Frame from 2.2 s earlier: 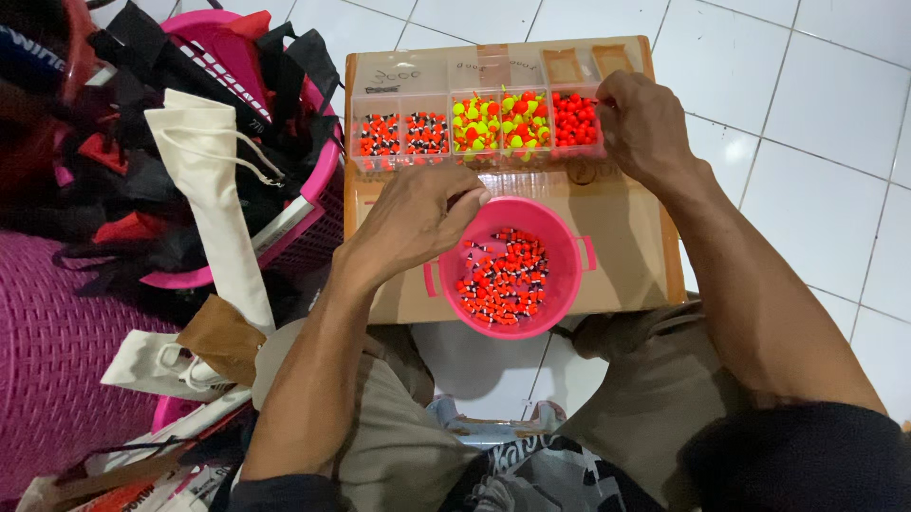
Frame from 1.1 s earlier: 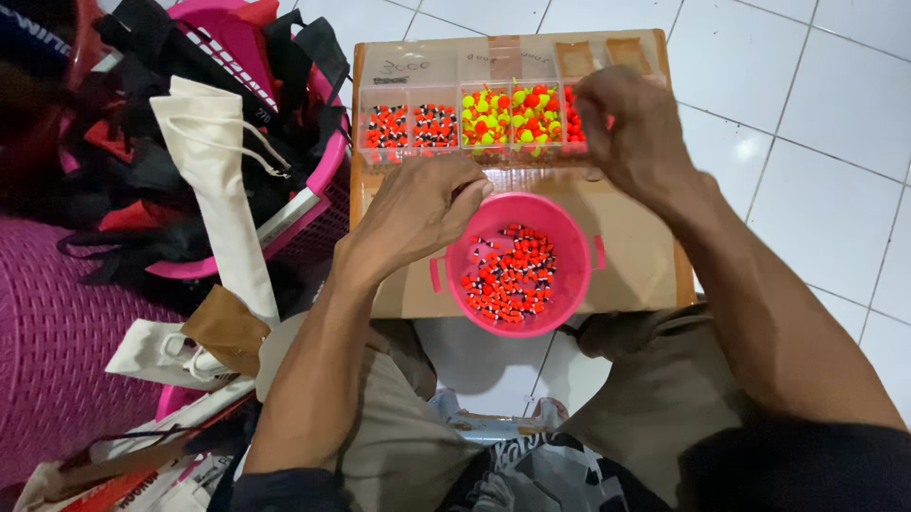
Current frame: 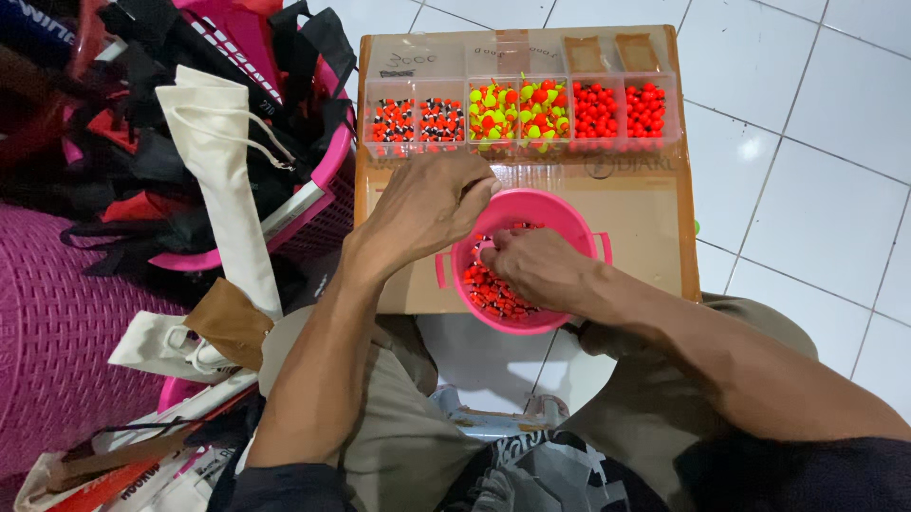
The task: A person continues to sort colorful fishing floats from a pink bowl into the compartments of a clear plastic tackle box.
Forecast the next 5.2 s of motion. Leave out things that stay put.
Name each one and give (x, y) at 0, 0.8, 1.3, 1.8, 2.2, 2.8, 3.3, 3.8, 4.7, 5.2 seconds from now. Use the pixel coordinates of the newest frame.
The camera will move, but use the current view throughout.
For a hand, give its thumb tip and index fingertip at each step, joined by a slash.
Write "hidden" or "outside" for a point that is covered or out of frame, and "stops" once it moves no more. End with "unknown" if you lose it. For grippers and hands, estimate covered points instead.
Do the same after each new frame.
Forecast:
small red fishing float: hidden hidden (518, 204) (517, 208) (532, 180) hidden hidden hidden hidden hidden
left hand: (488, 183)/(480, 195) (496, 196)/(497, 201) (493, 204)/(498, 209) (496, 206)/(492, 213) (499, 195)/(492, 207) (499, 199)/(498, 208) (499, 198)/(492, 209) (493, 192)/(488, 206) (483, 189)/(456, 205) (479, 184)/(455, 204)
right hand: (511, 268)/(495, 257) (521, 229)/(515, 228) (513, 210)/(515, 203) (511, 212)/(516, 209) (540, 177)/(531, 174) (547, 182)/(541, 187) (560, 172)/(559, 171) (568, 173)/(561, 179) (686, 110)/(663, 122) (652, 106)/(639, 106)

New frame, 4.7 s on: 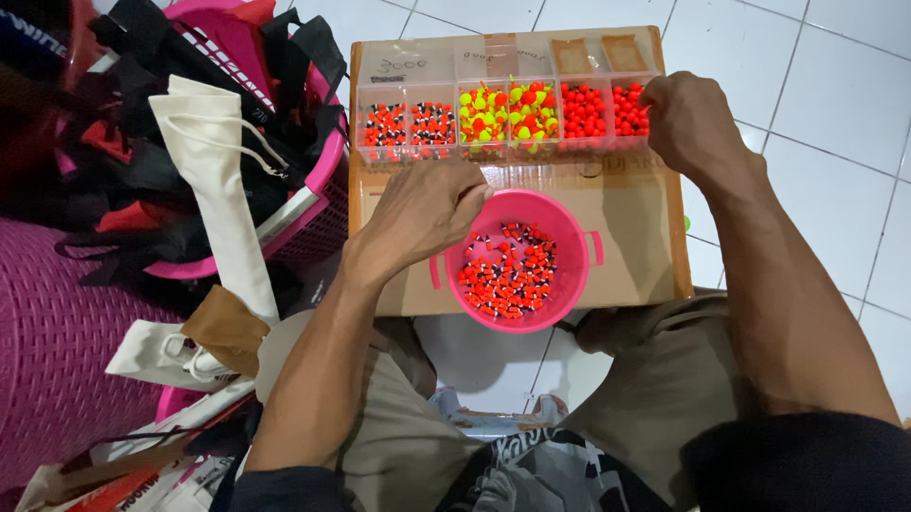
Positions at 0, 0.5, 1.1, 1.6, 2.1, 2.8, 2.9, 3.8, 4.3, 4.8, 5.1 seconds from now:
left hand: (475, 188)/(449, 205) (472, 184)/(448, 204) (475, 180)/(467, 196) (478, 182)/(469, 196) (499, 214)/(492, 226) (476, 187)/(472, 195) (472, 184)/(468, 193) (458, 165)/(449, 177) (456, 166)/(455, 173) (457, 169)/(448, 181) (455, 165)/(446, 180)
right hand: (672, 108)/(651, 120) (638, 104)/(626, 104) (523, 248)/(507, 249) (505, 253)/(499, 244) (511, 232)/(511, 218) (653, 94)/(657, 93) (646, 105)/(649, 100) (635, 109)/(628, 108) (541, 291)/(549, 304) (514, 281)/(496, 266) (480, 280)/(475, 279)

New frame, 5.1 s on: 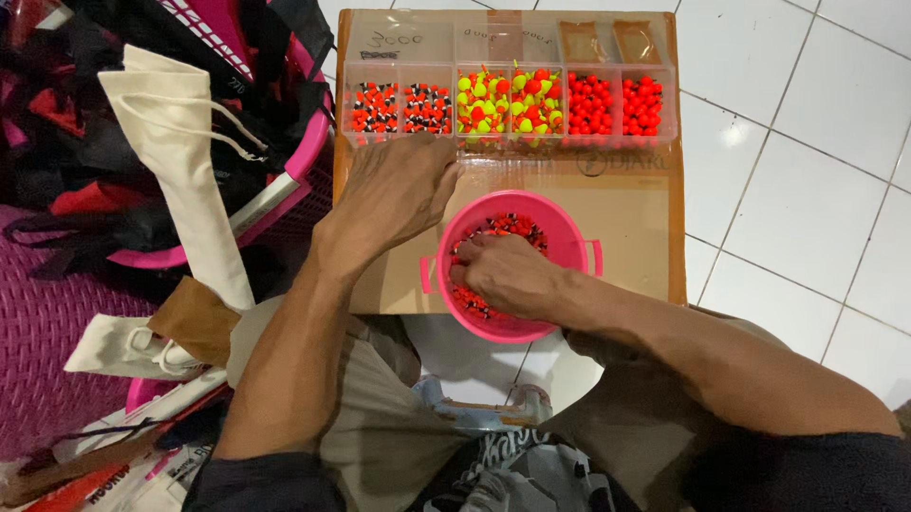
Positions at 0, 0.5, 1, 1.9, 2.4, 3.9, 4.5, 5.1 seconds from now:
left hand: (451, 162)/(440, 177) (452, 169)/(442, 178) (475, 197)/(480, 199) (468, 181)/(462, 190) (466, 170)/(451, 193) (446, 161)/(436, 172) (447, 169)/(440, 172) (461, 183)/(449, 201)
right hand: (471, 279)/(465, 278) (478, 269)/(467, 264) (492, 226)/(485, 211) (667, 81)/(673, 73) (649, 89)/(649, 85) (494, 261)/(467, 255) (475, 278)/(462, 272) (517, 233)/(491, 211)

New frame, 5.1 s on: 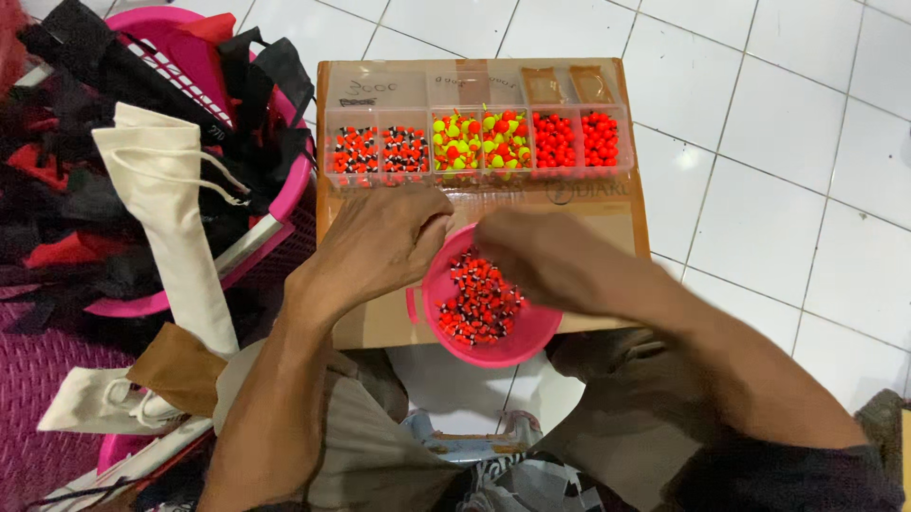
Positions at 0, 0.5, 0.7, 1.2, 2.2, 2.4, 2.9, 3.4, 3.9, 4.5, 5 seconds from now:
left hand: (441, 215)/(430, 232) (432, 212)/(423, 224) (430, 216)/(428, 218) (428, 211)/(425, 217) (431, 213)/(428, 212) (431, 211)/(427, 211) (434, 213)/(425, 216) (436, 221)/(422, 223) (434, 223)/(421, 228) (432, 220)/(427, 222) (430, 224)/(427, 222)
right hand: (496, 259)/(470, 240) (629, 152)/(621, 151) (628, 158)/(621, 159) (635, 163)/(619, 165) (488, 317)/(465, 302) (487, 317)/(466, 300) (451, 300)/(447, 296) (461, 290)/(446, 284) (598, 140)/(579, 123) (601, 158)/(604, 159) (602, 163)/(589, 168)

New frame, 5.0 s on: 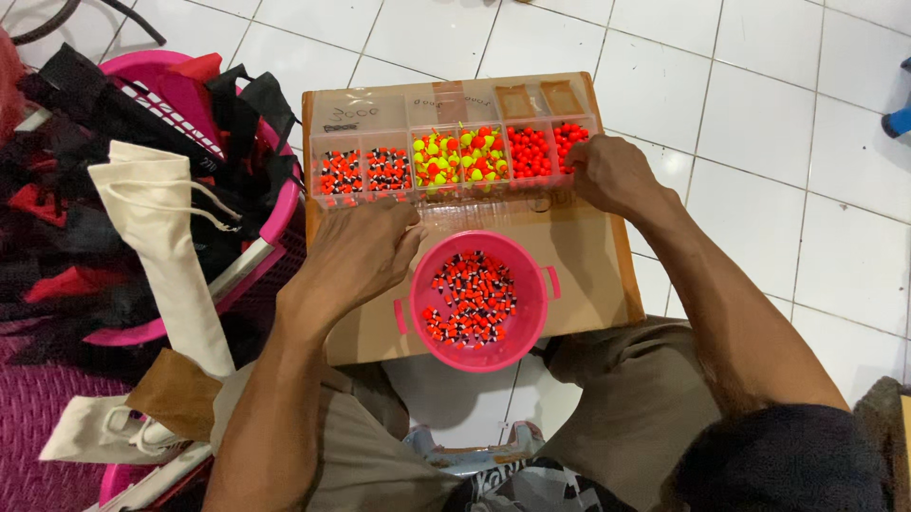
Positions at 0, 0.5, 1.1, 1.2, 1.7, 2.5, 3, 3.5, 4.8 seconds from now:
left hand: (414, 237)/(412, 235) (416, 238)/(410, 238) (416, 232)/(406, 244) (417, 235)/(406, 244) (419, 235)/(411, 241) (424, 237)/(419, 240) (430, 240)/(425, 243) (445, 252)/(445, 250) (444, 241)/(450, 246)
right hand: (578, 170)/(567, 176) (576, 162)/(569, 164) (482, 324)/(443, 295) (478, 318)/(441, 293) (478, 310)/(469, 307) (490, 304)/(486, 308) (483, 286)/(475, 279) (473, 249)/(467, 247) (476, 244)/(473, 241)

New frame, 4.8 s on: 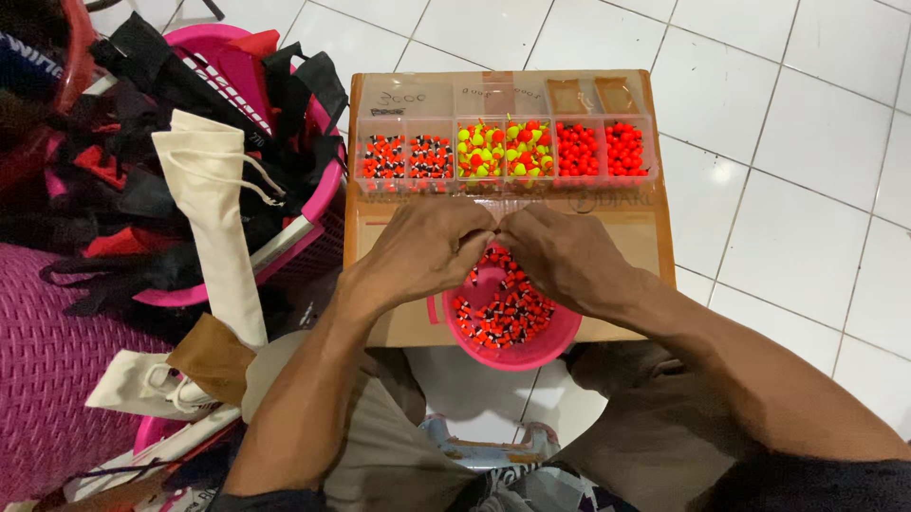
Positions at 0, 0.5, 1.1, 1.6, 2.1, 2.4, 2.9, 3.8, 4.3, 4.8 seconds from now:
left hand: (482, 234)/(487, 239) (394, 174)/(396, 178) (365, 162)/(369, 172) (380, 162)/(381, 178) (397, 165)/(395, 180) (419, 167)/(408, 183) (423, 170)/(414, 189) (482, 232)/(497, 230) (487, 245)/(498, 247) (484, 242)/(481, 253)
right hand: (514, 239)/(511, 236) (507, 255)/(508, 248) (507, 279)/(505, 278) (530, 294)/(513, 282) (528, 290)/(524, 291) (520, 305)/(507, 293) (520, 305)/(510, 293) (514, 277)/(498, 265) (509, 258)/(506, 253) (508, 254)/(505, 245)

